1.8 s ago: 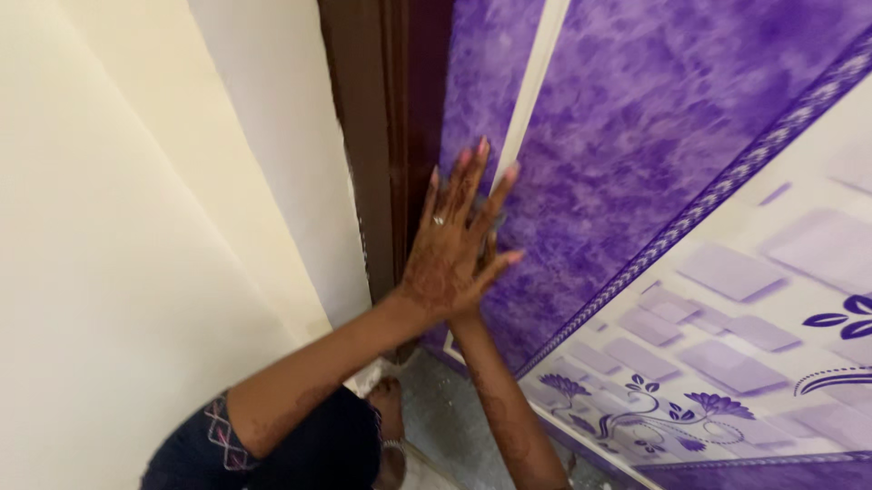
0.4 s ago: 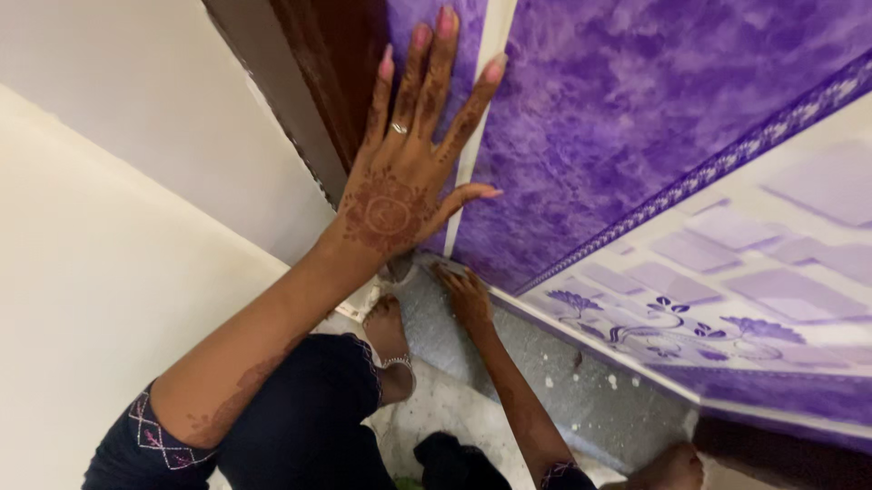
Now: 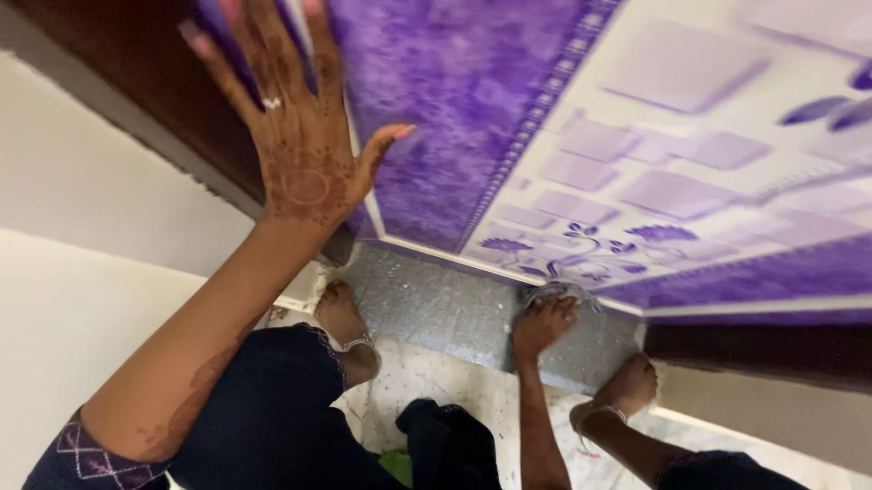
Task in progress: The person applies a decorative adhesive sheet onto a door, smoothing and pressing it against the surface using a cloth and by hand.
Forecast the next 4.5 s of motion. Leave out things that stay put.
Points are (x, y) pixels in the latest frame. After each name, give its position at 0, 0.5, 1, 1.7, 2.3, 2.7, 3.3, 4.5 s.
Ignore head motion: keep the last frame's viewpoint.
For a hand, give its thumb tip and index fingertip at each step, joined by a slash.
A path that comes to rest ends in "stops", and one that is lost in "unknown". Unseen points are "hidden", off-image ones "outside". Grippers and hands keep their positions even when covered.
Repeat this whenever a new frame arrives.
grey cloth: (559, 294) (581, 304) (583, 309) (658, 332) (667, 341) (795, 298) (778, 298) (688, 292)
left hand: (431, 129)/(345, 11) (632, 230)/(654, 127) (629, 227)/(619, 136) (581, 212)/(649, 141) (596, 224)/(662, 142) (612, 246)/(667, 147) (569, 255)/(627, 191) (556, 265)/(620, 214)
right hand: (521, 304)/(535, 287) (604, 305)/(611, 299) (625, 317)/(613, 297) (702, 329)/(716, 333) (677, 334)/(710, 344) (715, 293)/(776, 295) (731, 307)/(760, 296) (651, 292)/(682, 282)

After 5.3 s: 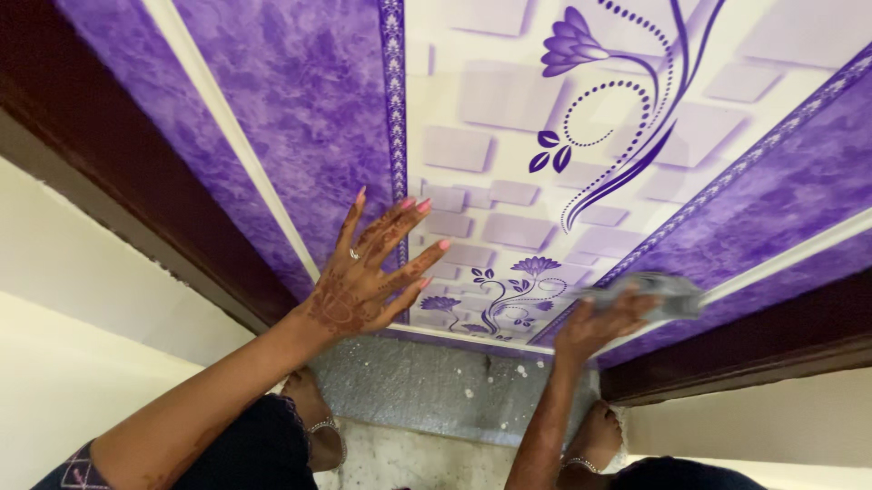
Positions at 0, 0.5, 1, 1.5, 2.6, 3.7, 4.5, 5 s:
grey cloth: (651, 295) (427, 284) outside (676, 361) (626, 261) (353, 256) (340, 306) (254, 226)
left hand: (426, 283)/(449, 245) (419, 276)/(438, 229) (417, 287)/(431, 230) (404, 266)/(426, 219) (402, 270)/(411, 208) (271, 235)/(211, 155) (226, 231)/(173, 180) (187, 264)/(141, 177)
right hand: (589, 293)/(640, 283) (399, 310)/(405, 284) (800, 152)/outside (636, 345)/(668, 358) (571, 234)/(579, 205) (328, 283)/(314, 260) (342, 324)/(329, 319) (269, 250)/(267, 227)

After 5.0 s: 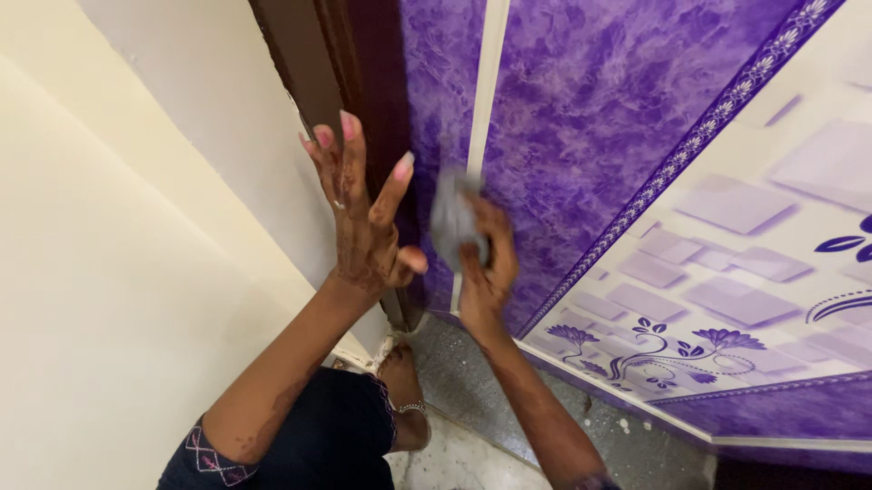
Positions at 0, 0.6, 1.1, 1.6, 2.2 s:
grey cloth: (456, 218) (410, 288) (445, 358) (554, 346) (589, 378)
left hand: (422, 256)/(409, 154) (391, 265)/(387, 181) (536, 304)/(573, 221) (647, 362)/(677, 281) (616, 366)/(614, 326)
right hand: (467, 248)/(466, 220) (402, 325)/(395, 304) (466, 355)/(457, 342) (579, 365)/(586, 353) (629, 378)/(598, 361)

